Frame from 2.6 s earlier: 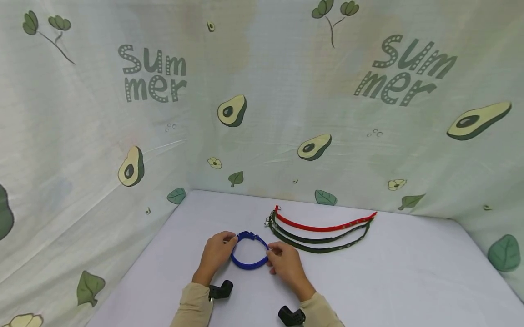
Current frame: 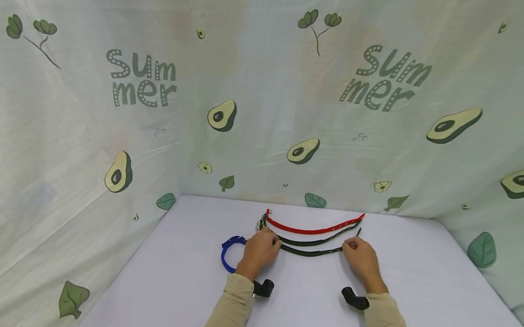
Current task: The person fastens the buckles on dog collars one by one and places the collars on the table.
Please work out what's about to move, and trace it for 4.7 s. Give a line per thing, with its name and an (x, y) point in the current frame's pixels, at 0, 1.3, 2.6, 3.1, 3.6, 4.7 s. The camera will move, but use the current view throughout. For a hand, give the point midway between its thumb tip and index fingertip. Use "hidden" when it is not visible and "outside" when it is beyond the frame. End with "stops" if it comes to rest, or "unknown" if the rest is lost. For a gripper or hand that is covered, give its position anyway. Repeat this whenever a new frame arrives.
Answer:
dark green dog collar: (311, 253) (314, 255) (310, 266) (309, 271) (309, 279) (307, 287)
left hand: (281, 246) (287, 250) (276, 225) (271, 223) (280, 227) (288, 232)
right hand: (350, 248) (353, 249) (348, 243) (346, 243) (341, 243) (331, 241)

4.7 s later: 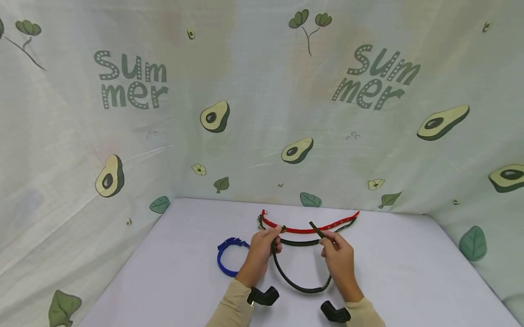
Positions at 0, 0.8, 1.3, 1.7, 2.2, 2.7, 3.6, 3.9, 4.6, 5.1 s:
dark green dog collar: (305, 285) (301, 277) (298, 276) (298, 281) (300, 286) (300, 285) (298, 278) (301, 282) (300, 273) (294, 268)
left hand: (284, 232) (286, 228) (290, 230) (293, 233) (299, 237) (296, 236) (282, 223) (287, 226) (301, 239) (297, 236)
right hand: (327, 239) (313, 235) (305, 238) (302, 239) (301, 238) (299, 239) (304, 241) (303, 243) (319, 228) (324, 222)

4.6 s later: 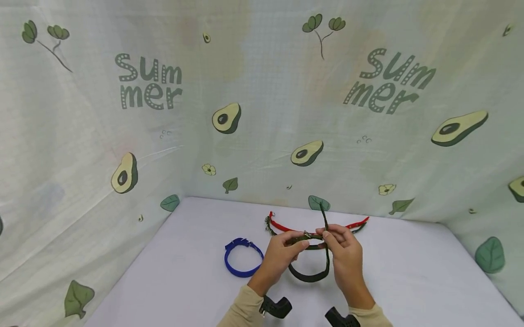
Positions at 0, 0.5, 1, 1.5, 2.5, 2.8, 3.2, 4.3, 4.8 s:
left hand: (310, 242) (306, 238) (307, 237) (305, 236) (305, 237) (307, 239) (310, 240) (300, 232) (306, 236)
right hand: (328, 231) (334, 225) (327, 228) (322, 231) (318, 236) (321, 237) (324, 239) (317, 238) (309, 240)

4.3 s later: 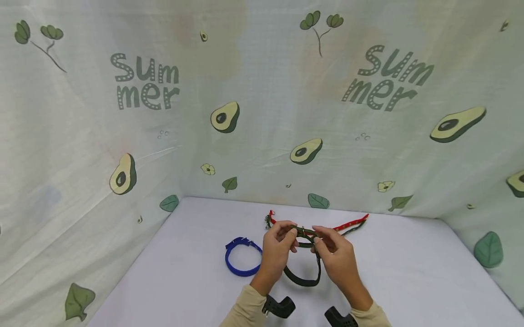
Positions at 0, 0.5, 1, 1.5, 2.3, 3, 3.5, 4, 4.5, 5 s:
left hand: (300, 230) (306, 234) (299, 230) (292, 226) (312, 239) stops

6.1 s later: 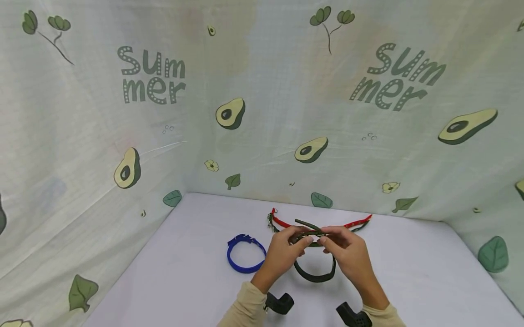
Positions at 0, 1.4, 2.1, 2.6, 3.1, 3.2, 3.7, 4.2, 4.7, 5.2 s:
dark green dog collar: (314, 277) (307, 267) (302, 275) (301, 277) (303, 279) (304, 281) (304, 295) (300, 291) (299, 283) (294, 279)
left hand: (314, 237) (319, 244) (316, 239) (312, 236) (309, 235) (309, 236) (304, 249) (296, 247) (290, 242) (283, 240)
right hand: (323, 237) (319, 239) (324, 237) (318, 237) (315, 240) (314, 242) (311, 248) (309, 248) (309, 250) (308, 255)

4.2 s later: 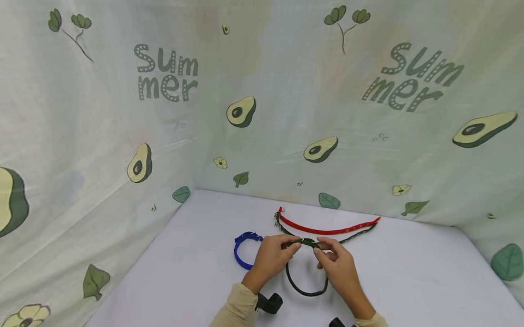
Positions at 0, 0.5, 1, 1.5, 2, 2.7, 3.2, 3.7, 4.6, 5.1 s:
dark green dog collar: (307, 291) (306, 283) (301, 278) (301, 277) (299, 280) (298, 288) stops
left hand: (304, 246) (298, 242) (292, 239) (291, 243) (289, 249) (291, 256) (290, 255) (287, 250) (290, 240) (292, 233)
right hand: (317, 249) (317, 250) (316, 255) (319, 258) (318, 262) (318, 271) (317, 272) (323, 268) (361, 248) (367, 238)

